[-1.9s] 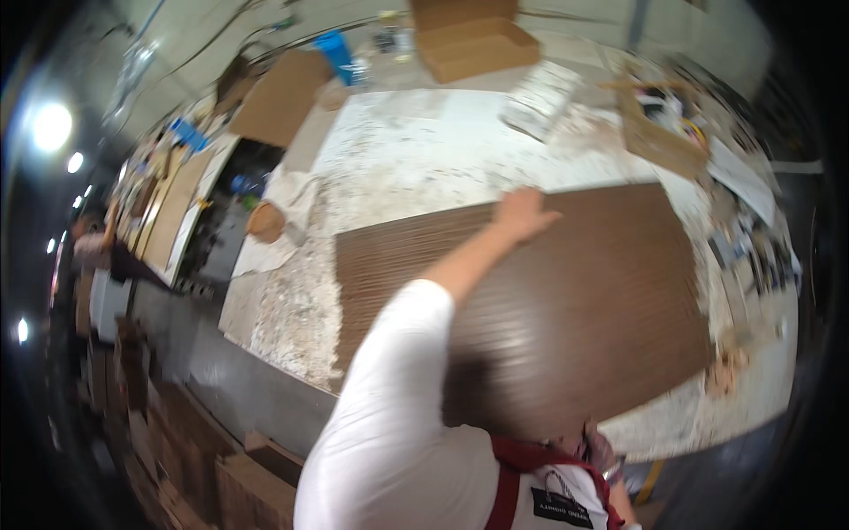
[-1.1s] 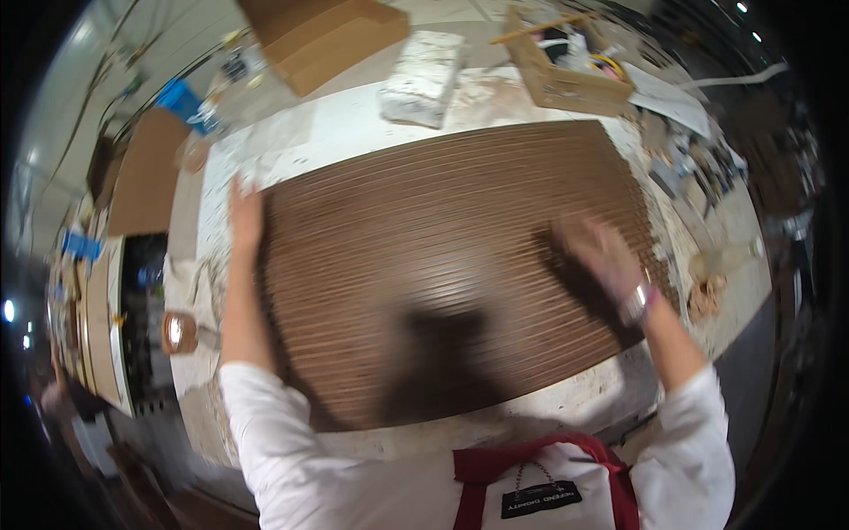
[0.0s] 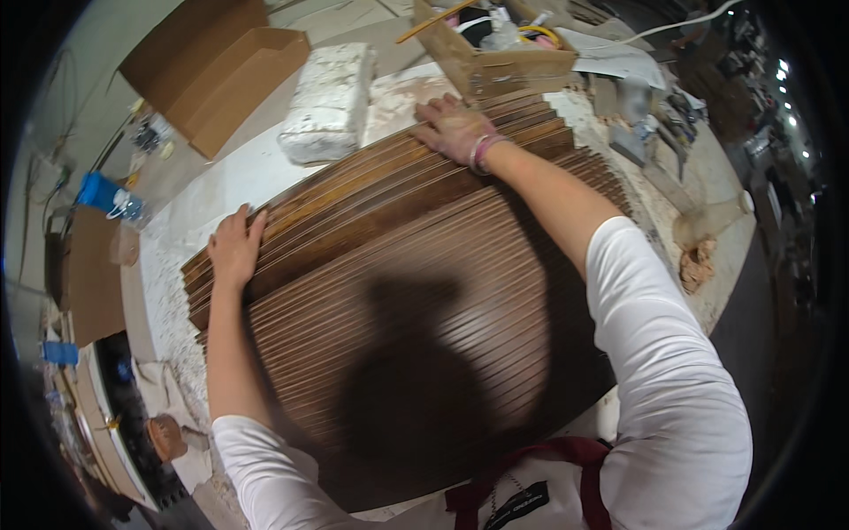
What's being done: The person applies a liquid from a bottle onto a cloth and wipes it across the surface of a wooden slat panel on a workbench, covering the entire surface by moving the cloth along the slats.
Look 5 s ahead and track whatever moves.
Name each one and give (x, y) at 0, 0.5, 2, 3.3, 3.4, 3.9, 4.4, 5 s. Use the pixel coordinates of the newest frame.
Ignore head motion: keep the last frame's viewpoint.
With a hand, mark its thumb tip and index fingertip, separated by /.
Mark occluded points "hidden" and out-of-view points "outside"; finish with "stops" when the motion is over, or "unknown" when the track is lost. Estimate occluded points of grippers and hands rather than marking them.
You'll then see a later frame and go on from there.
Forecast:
brown wooden slat panel: (411, 291) (425, 287) (471, 300) (430, 331) (426, 330) (438, 329) (423, 328) (406, 320)
left hand: (260, 219)/(242, 209) (288, 303)/(273, 286) (297, 393)/(274, 382) (336, 464)/(300, 446) (322, 448)/(283, 428) outside/(281, 520) (285, 517)/(283, 501) (229, 482)/(222, 466)
right hand: (415, 134)/(424, 111) (510, 184)/(513, 174) (583, 221)/(588, 215) (639, 271)/(643, 244) (628, 253)/(636, 224) (675, 306)/(674, 288) (650, 288)/(654, 264) (633, 262)/(644, 229)

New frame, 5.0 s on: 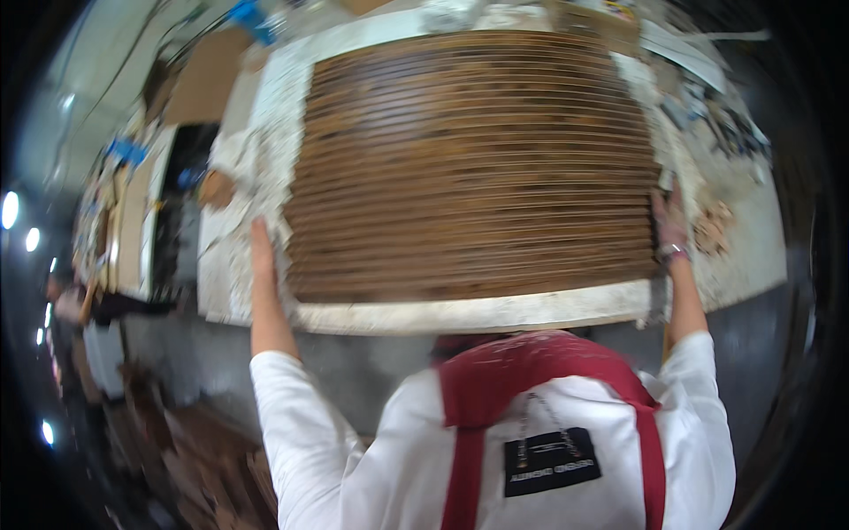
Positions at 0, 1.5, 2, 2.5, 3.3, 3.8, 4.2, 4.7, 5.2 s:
brown wooden slat panel: (471, 159) (475, 154) (477, 159) (496, 156) stops
stained peach cloth: (712, 228) (712, 228) (712, 228) (712, 228) (712, 228) (714, 233) (733, 247) (736, 288) (746, 228)
left hand: (258, 222)/(257, 218) (375, 95)/(357, 80) (431, 56)/(413, 41) (433, 163)/(421, 123) (444, 284)/(452, 230) (452, 276)/(459, 231) (633, 235)/(642, 221) (739, 271)/(738, 256) (787, 193)/(785, 184)
right hand: (656, 193)/(673, 178) (536, 80)/(547, 59) (538, 60)/(550, 42) (539, 170)/(533, 125) (532, 276)/(529, 232) (719, 238)/(739, 230) (748, 263)/(743, 251) (767, 290)/(753, 280) (784, 309)/(786, 284)

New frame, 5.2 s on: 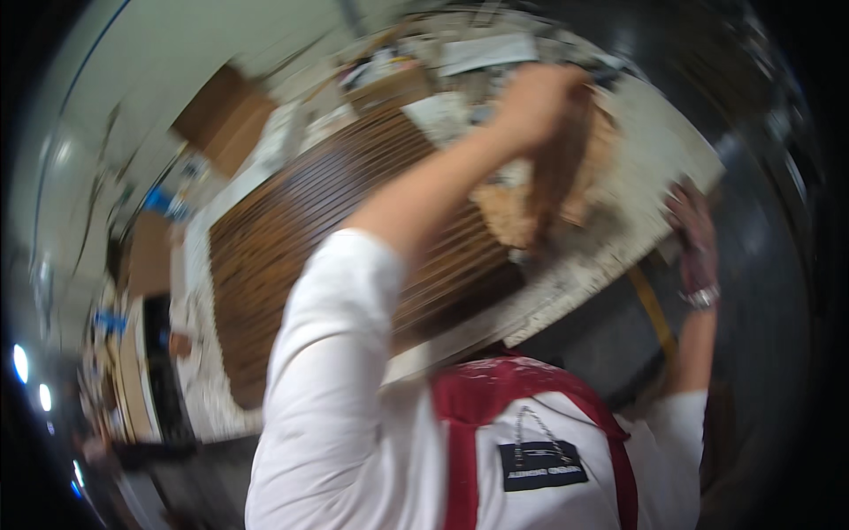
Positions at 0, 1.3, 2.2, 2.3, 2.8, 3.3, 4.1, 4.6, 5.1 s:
stained peach cloth: (557, 179) (620, 232) (559, 253) (567, 259) (650, 207) (574, 225) (577, 238) (572, 244) (637, 279)
clear plastic bottle with white cap: (562, 148) (562, 148) (562, 148) (562, 148) (569, 145) (528, 176) (542, 196) (551, 181) (572, 136)
left hand: (581, 97)/(579, 88) (583, 211)/(584, 202) (562, 189)/(576, 210) (559, 192)/(563, 205) (573, 178)/(546, 136) (498, 194)/(537, 164) (497, 184)/(545, 180) (517, 180)/(558, 173) (575, 169)/(558, 129)
right hand: (688, 213)/(682, 182) (641, 218)/(641, 186) (588, 260)/(567, 244) (584, 263)/(567, 241) (683, 220)/(665, 202) (608, 217)/(587, 206) (609, 237)/(589, 216) (609, 239)/(588, 218) (663, 282)/(645, 265)

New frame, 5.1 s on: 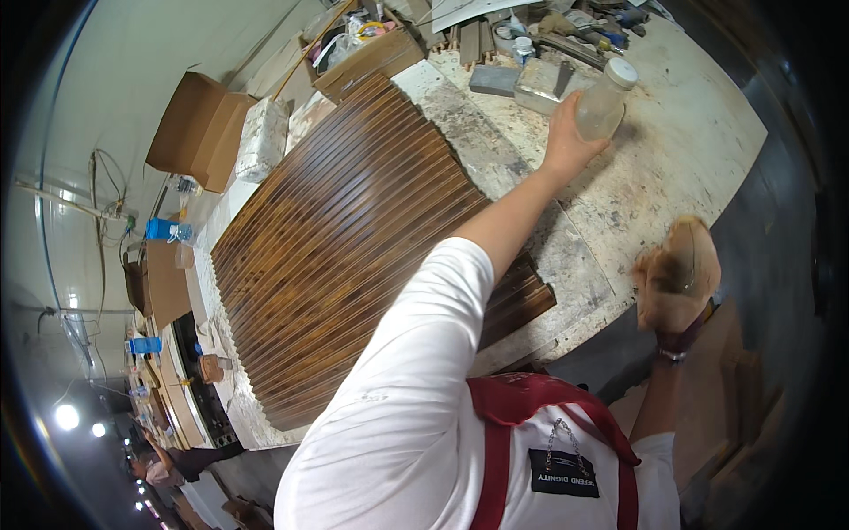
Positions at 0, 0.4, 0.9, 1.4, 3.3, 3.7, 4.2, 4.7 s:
stained peach cloth: (677, 274) (630, 256) (384, 338) (403, 350) (272, 405) (284, 399) (294, 388) (487, 262)
clear plastic bottle with white cap: (601, 106) (569, 129) stops
left hand: (606, 145)/(579, 92) (444, 214)/(403, 153) (359, 407)/(323, 364) (355, 404)/(323, 362) (316, 419)/(289, 407) (309, 412)/(283, 405) (303, 414)/(267, 397) (298, 418)/(261, 400)
right hand: (705, 280)/(687, 259) (679, 263)/(649, 229) (387, 351)/(371, 341) (404, 361)/(390, 346) (295, 424)/(272, 422) (309, 420)/(284, 420) (306, 415)/(285, 402) (467, 274)/(455, 248)

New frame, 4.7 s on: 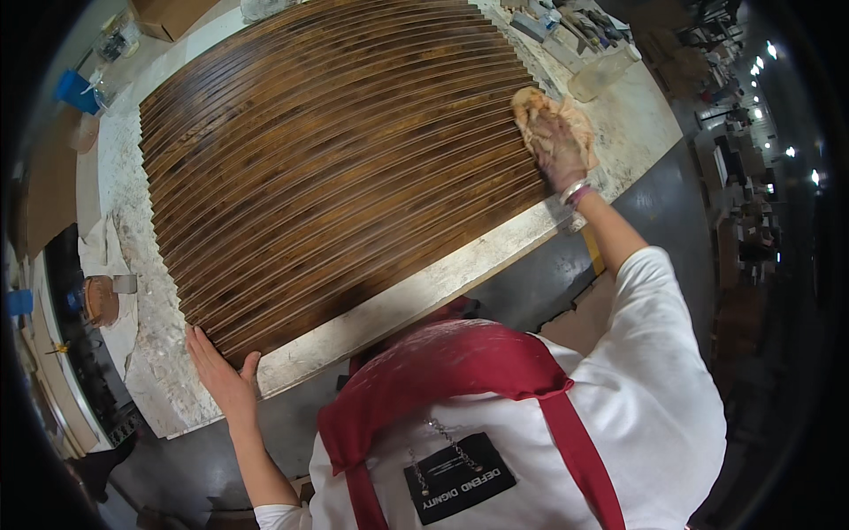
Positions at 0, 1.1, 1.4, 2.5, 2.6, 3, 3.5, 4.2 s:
stained peach cloth: (553, 130) (330, 119) (337, 137) (480, 68) (520, 70) (229, 166) (168, 193) (271, 83)
left hand: (252, 353)/(195, 328) (213, 315)/(168, 301) (156, 248)/(165, 228) (209, 218)/(187, 190) (215, 212)/(193, 184) (143, 212)/(131, 202) (114, 223)/(149, 206) (194, 116)/(181, 101)
right hand: (529, 138)/(519, 117) (322, 179)/(293, 159) (329, 226)/(296, 204) (491, 72)/(480, 55) (502, 84)/(500, 63) (221, 205)/(203, 193) (169, 248)/(144, 222) (263, 112)/(246, 93)

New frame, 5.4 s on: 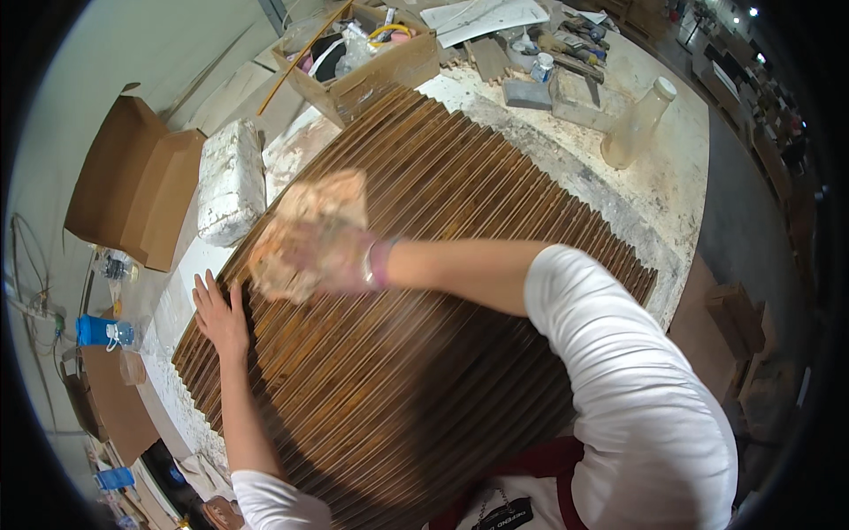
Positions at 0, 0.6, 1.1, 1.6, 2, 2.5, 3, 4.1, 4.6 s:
stained peach cloth: (308, 232) (389, 106) (522, 94) (488, 88) (466, 94) (317, 184) (461, 87) (374, 122) (266, 233)
left hand: (233, 285)/(206, 272) (234, 295)/(210, 286) (330, 292)/(306, 259) (323, 297)/(299, 267) (323, 295)/(299, 265) (267, 283)/(237, 261) (234, 279)/(212, 273) stops
right hand: (315, 271)/(284, 250) (381, 123)/(372, 113) (512, 99)/(501, 97) (481, 91)/(473, 84) (464, 95)/(449, 89) (292, 203)/(283, 204) (443, 86)/(448, 82) (370, 127)/(354, 116) (264, 227)/(274, 214)

